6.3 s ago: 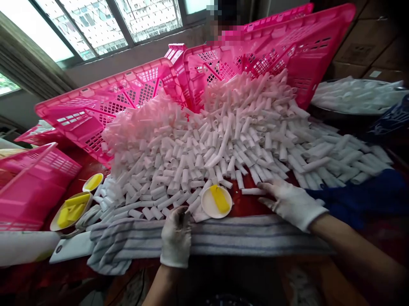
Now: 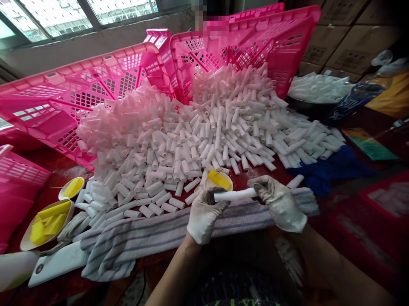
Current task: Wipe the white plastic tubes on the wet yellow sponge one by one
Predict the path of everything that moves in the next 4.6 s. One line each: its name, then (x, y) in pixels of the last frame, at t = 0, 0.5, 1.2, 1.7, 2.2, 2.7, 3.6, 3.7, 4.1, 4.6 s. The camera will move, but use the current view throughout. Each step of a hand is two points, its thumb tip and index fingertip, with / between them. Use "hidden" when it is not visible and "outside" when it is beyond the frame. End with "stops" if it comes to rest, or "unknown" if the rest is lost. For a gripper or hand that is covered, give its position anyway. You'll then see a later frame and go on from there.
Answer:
small white bowl: (218, 184) (218, 184) (218, 184) (219, 186) (225, 191) (226, 191) (223, 191) (222, 191) (222, 191) (220, 186)
yellow sponge: (219, 179) (219, 179) (219, 179) (220, 180) (227, 187) (228, 187) (225, 189) (225, 189) (224, 189) (221, 184)
thin wooden stick: hidden hidden hidden hidden hidden hidden (241, 194) (239, 191) (231, 179) (225, 180)
white plastic tube: (246, 194) (253, 201) (252, 218) hidden hidden hidden hidden hidden hidden hidden
white plastic tube: (223, 196) (234, 206) (245, 218) hidden hidden hidden hidden hidden hidden hidden
left hand: (232, 199)/(223, 191) (244, 211)/(243, 202) (243, 203)/(245, 218) (224, 198)/(209, 189) (229, 204)/(214, 179) (230, 209)/(216, 179) (232, 206)/(217, 179) (232, 206)/(217, 179) (231, 206)/(219, 180) (197, 191)/(198, 182)
right hand: (250, 184)/(250, 185) (256, 186)/(255, 189) (255, 209)/(252, 213) (316, 234)/(317, 226) (228, 179)/(226, 177) unknown

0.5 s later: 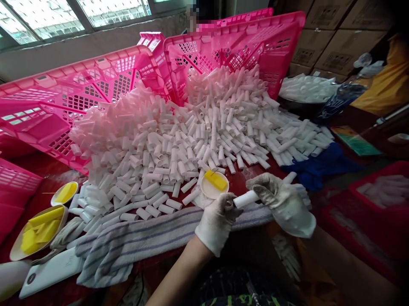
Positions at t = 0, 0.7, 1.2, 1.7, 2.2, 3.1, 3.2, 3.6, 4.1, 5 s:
small white bowl: (214, 185) (214, 185) (215, 185) (221, 190) (222, 189) (219, 189) (218, 189) (217, 189) (213, 183) (213, 183)
yellow sponge: (215, 180) (215, 180) (216, 179) (223, 185) (224, 185) (221, 188) (221, 187) (220, 187) (216, 182) (216, 182)
thin wooden stick: hidden hidden hidden hidden hidden (237, 192) (234, 188) (225, 177) (220, 178) (220, 178)
white plastic tube: (247, 198) (248, 215) hidden hidden hidden hidden hidden hidden hidden hidden
white plastic tube: (230, 204) (241, 216) hidden hidden hidden hidden hidden hidden hidden hidden
left hand: (240, 209)/(238, 200) (239, 200)/(241, 216) (220, 196)/(206, 188) (226, 203)/(211, 178) (227, 208)/(212, 178) (228, 205)/(214, 178) (228, 205)/(214, 179) (228, 205)/(215, 179) (194, 191)/(194, 182) (166, 194)/(168, 188)
right hand: (250, 183)/(250, 186) (251, 205)/(248, 210) (308, 227)/(309, 220) (224, 178)/(222, 176) unknown

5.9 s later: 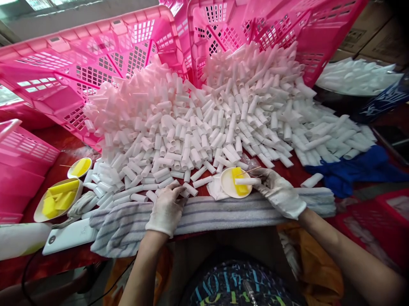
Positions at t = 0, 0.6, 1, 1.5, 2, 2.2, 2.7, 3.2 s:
white plastic tube: (247, 182) (245, 186) (245, 180) (244, 172) (243, 175) (243, 176) (244, 181) (252, 178)
left hand: (183, 196)/(185, 188) (189, 191)/(191, 183) (239, 215)/(241, 211) (240, 208)/(241, 204) (197, 191)/(199, 187) (195, 189)/(196, 185) (173, 189)/(176, 184) (188, 190)/(187, 183)
right hand: (251, 183)/(249, 175) (251, 186)/(249, 179) (247, 182)/(246, 184) (250, 177)/(245, 170) unknown

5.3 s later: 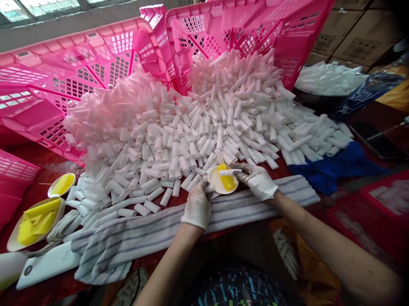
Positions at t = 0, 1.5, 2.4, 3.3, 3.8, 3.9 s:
white plastic tube: hidden hidden hidden (186, 185) (206, 187) (206, 187)
left hand: (209, 194)/(209, 184) (215, 193)/(214, 185) (185, 190)/(186, 184) (186, 187)/(183, 180) (213, 190)/(208, 182) (213, 189)/(208, 183)

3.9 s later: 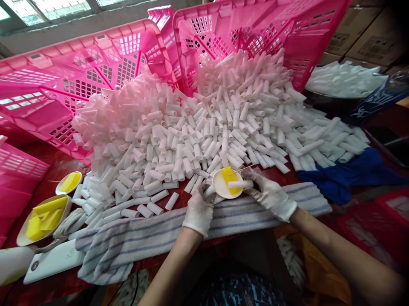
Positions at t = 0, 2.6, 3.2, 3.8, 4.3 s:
white plastic tube: hidden (235, 181) (237, 183) (240, 186) (257, 184)
white plastic tube: hidden hidden (208, 186) (208, 188) (218, 195)
left hand: (216, 193)/(212, 186) (195, 191)/(193, 183) (210, 191)/(207, 181) (212, 193)/(209, 183) (226, 201)/(220, 190)
right hand: (241, 188)/(239, 178) (238, 177)/(232, 173) (242, 184)/(238, 177) (242, 189)/(240, 180) (259, 179)/(263, 181)

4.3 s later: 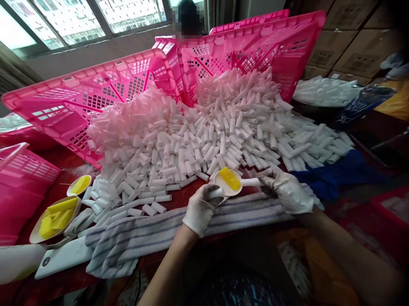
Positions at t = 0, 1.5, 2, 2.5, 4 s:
white plastic tube: hidden hidden hidden (255, 182) (232, 190)
white plastic tube: hidden hidden (210, 193) (201, 193) (202, 191)
left hand: (224, 198)/(218, 188) (187, 172)/(194, 166) (209, 195)/(210, 189) (202, 196)/(207, 191) (206, 193)/(205, 185)
right hand: (252, 176)/(257, 180) (252, 163)/(254, 159) (246, 160)/(253, 161) (256, 182)/(255, 177) (232, 192)/(231, 183)

